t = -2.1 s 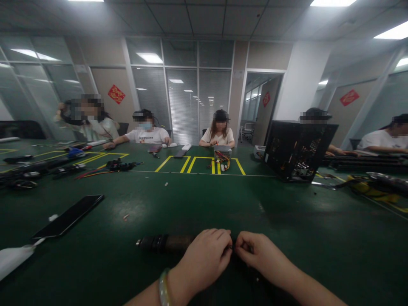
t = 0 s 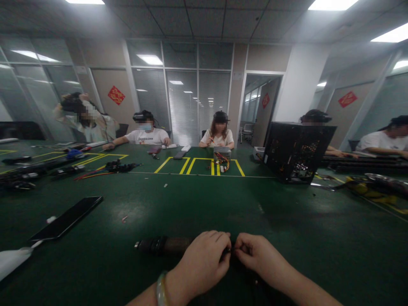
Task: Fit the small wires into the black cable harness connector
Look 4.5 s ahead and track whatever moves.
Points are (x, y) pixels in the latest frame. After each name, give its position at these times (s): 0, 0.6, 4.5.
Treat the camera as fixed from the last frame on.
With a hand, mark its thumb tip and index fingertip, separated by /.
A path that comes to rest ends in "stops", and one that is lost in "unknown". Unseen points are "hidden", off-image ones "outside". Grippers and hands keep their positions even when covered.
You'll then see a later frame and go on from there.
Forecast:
black cylindrical tool with attached cable: (183, 247) (183, 246) (240, 228)
left hand: (226, 256)/(230, 251) (228, 254)/(232, 252) (224, 260)/(236, 220)
right hand: (239, 253)/(240, 256) (238, 252)/(238, 257) (266, 270)/(254, 261)

